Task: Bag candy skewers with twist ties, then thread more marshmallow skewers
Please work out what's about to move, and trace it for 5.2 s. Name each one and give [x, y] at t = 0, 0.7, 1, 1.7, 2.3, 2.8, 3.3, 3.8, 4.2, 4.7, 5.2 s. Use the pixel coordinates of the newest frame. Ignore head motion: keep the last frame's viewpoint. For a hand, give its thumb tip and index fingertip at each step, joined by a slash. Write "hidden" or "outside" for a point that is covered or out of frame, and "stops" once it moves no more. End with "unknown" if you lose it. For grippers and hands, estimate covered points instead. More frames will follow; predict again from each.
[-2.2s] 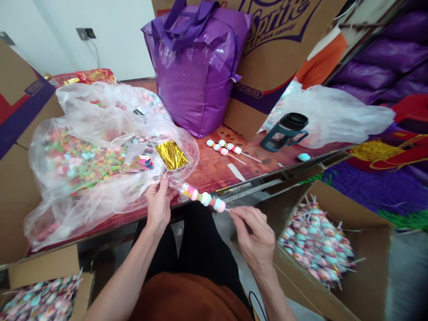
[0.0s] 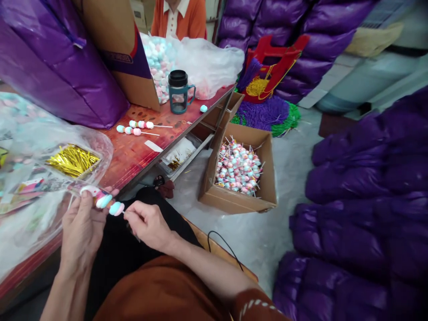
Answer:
marshmallow candy skewer: [102, 201] [112, 199] [108, 197] [97, 194] [79, 194] [65, 200] [22, 206] [15, 203] [23, 198] [59, 189] [70, 192]
clear printed candy wrapper: [86, 192] [92, 193] [98, 191] [99, 195] [83, 196] [68, 202] [23, 208] [16, 204] [24, 200] [60, 191] [70, 194]
gold twist tie: hidden hidden hidden hidden hidden hidden hidden hidden [85, 156] [59, 207] [68, 210]
left hand: [93, 188]/[101, 191] [109, 190]/[108, 194] [120, 195]/[121, 196] [110, 194]/[112, 193] [104, 197]/[109, 198] [81, 211]/[95, 207] [28, 217]/[48, 222] [24, 217]/[38, 219] [31, 214]/[45, 214] [58, 205]/[61, 209] [67, 209]/[70, 214]
right hand: [126, 214]/[128, 223] [135, 206]/[138, 212] [127, 207]/[126, 216] [116, 207]/[123, 207] [108, 211]/[116, 221] [85, 212]/[98, 226] [88, 159]/[90, 165] [88, 161]/[93, 165] [88, 157]/[94, 162] [72, 200]/[76, 207] [73, 209]/[81, 213]

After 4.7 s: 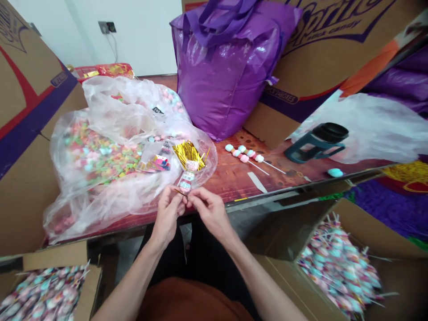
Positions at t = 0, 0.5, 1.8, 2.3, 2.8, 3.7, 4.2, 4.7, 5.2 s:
marshmallow candy skewer: [188, 178] [197, 188] [202, 186] [211, 198] hidden hidden hidden hidden hidden
clear printed candy wrapper: [187, 180] [196, 190] [202, 188] [212, 201] hidden hidden hidden hidden hidden
clear printed candy wrapper: hidden hidden hidden hidden hidden [156, 160] [193, 201] [205, 208] [204, 198]
gold twist tie: [181, 193] [190, 202] [197, 207] [224, 225] hidden hidden hidden hidden hidden
left hand: [185, 193]/[180, 194] [192, 202]/[188, 205] [198, 202]/[198, 197] [228, 224]/[225, 223] [177, 170]/[181, 169] [153, 152]/[156, 152] [190, 195]/[186, 191] [197, 198]/[201, 200] [210, 194]/[204, 201]
right hand: [192, 194]/[189, 200] [195, 205]/[195, 211] [204, 207]/[199, 215] [234, 234]/[221, 236] [301, 246]/[301, 249] [199, 218]/[194, 219] [197, 199]/[192, 206] [209, 208]/[211, 218] [224, 199]/[219, 207]

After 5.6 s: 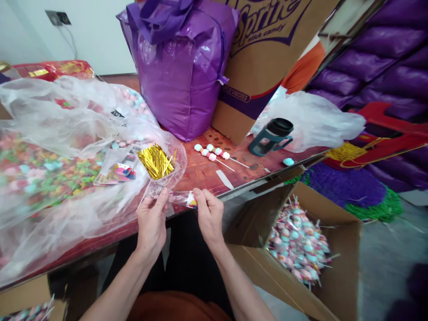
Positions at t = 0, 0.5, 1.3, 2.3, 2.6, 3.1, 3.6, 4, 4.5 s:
marshmallow candy skewer with pink end: [205, 152] [205, 152] [190, 210] [183, 220] [174, 218] [167, 218] [161, 210] [160, 210] [154, 209]
clear printed candy wrapper: [174, 196] [164, 189] [149, 197] [152, 204] [155, 206] [150, 203] [154, 201] [154, 203] [148, 201]
left hand: [171, 190]/[164, 198] [154, 181]/[151, 188] [141, 190]/[141, 196] [141, 193]/[141, 195] [146, 197]/[146, 197] [154, 201]/[155, 201] [162, 204]/[166, 203] [163, 206]/[165, 204] [155, 202]/[160, 202]
right hand: [196, 189]/[203, 208] [219, 161]/[219, 160] [215, 223]/[211, 227] [209, 232]/[203, 232] [198, 233]/[193, 235] [187, 238]/[183, 242] [176, 229]/[175, 234] [174, 226]/[174, 234] [174, 235]/[173, 244]

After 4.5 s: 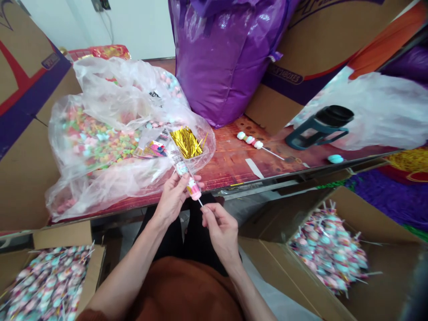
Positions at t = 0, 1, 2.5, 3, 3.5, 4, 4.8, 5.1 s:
marshmallow candy skewer with pink end: [188, 181] [167, 163] [180, 168] [182, 171] [193, 177] [192, 174] [194, 190] [207, 191]
clear printed candy wrapper: [183, 173] [166, 161] [179, 168] [181, 171] [192, 177] [192, 174] [194, 190] [207, 191]
gold twist tie: hidden hidden [168, 187] [170, 188] [182, 200] [184, 193] [206, 200] [217, 204]
left hand: [192, 174]/[192, 176] [183, 182]/[190, 182] [171, 186]/[170, 188] [174, 187]/[174, 192] [184, 193]/[183, 195] [188, 192]/[186, 192] [185, 188]/[197, 193] [207, 192]/[209, 211]
right hand: [204, 207]/[201, 215] [182, 188]/[180, 203] [170, 189]/[176, 191] [175, 192]/[177, 195] [184, 196]/[188, 200] [188, 192]/[191, 199] [203, 195]/[200, 200] [214, 203]/[210, 207]

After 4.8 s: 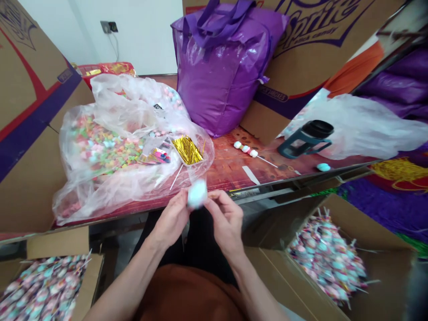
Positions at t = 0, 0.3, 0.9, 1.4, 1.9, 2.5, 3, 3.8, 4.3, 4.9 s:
marshmallow candy skewer with pink end: [197, 193] [209, 194] [322, 211] hidden hidden hidden hidden hidden hidden hidden
marshmallow candy skewer with white end: [245, 149] [245, 149] [245, 149] [245, 149] [245, 149] [245, 149] [245, 149] [245, 149] [237, 182] [217, 192]
clear printed candy wrapper: [197, 193] [209, 194] [322, 211] hidden hidden hidden hidden hidden hidden hidden
clear printed candy wrapper: hidden hidden hidden [159, 152] [196, 187] [214, 193] [214, 189] [210, 172] [202, 171] [208, 183]
gold twist tie: [208, 203] [218, 206] hidden hidden hidden hidden hidden hidden hidden hidden
left hand: [189, 190]/[200, 196] [209, 195]/[211, 213] [194, 166]/[199, 172] [160, 145]/[160, 148] [193, 185]/[182, 180] [206, 184]/[216, 190] [212, 181]/[209, 190] [204, 164]/[196, 172] [193, 163]/[187, 171] [203, 173]/[197, 177]
right hand: [205, 198]/[202, 203] [215, 205]/[211, 209] [287, 224]/[286, 225] [224, 202]/[222, 202] [200, 184]/[196, 188] [223, 188]/[219, 197] [230, 187]/[230, 203] [261, 159]/[260, 157] [256, 198]/[251, 199] [239, 208]/[232, 209]

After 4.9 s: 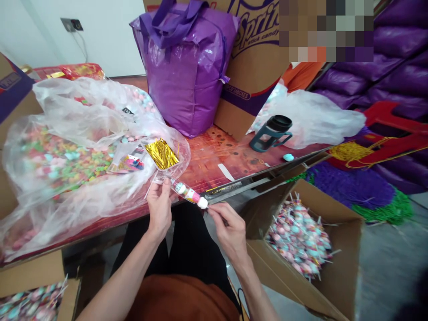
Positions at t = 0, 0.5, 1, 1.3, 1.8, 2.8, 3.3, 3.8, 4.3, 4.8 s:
marshmallow candy skewer with white end: [191, 195] [175, 189] [170, 189] [163, 183] [130, 185] [159, 176] [169, 180] [167, 185] [171, 184] [165, 181]
clear printed candy wrapper: [179, 188] [169, 184] [168, 186] [164, 186] [130, 187] [159, 176] [168, 181] [167, 185] [171, 184] [165, 181]
gold twist tie: hidden hidden hidden hidden hidden [146, 203] [158, 197] [160, 208] [166, 204] hidden
left hand: [172, 179]/[169, 183] [176, 183]/[173, 181] [173, 185]/[174, 186] [175, 192]/[180, 195] [137, 200]/[144, 195] [155, 189]/[155, 194] [163, 199]/[161, 200] [160, 202]/[161, 206] [165, 203]/[167, 206] [166, 201]/[163, 202]
right hand: [212, 209]/[206, 210] [191, 207]/[187, 211] [183, 207]/[182, 214] [177, 210]/[178, 217] [149, 204]/[155, 220] [159, 197]/[162, 199] [169, 199]/[169, 205] [166, 203]/[167, 211] [167, 204]/[171, 211] [171, 208]/[159, 207]

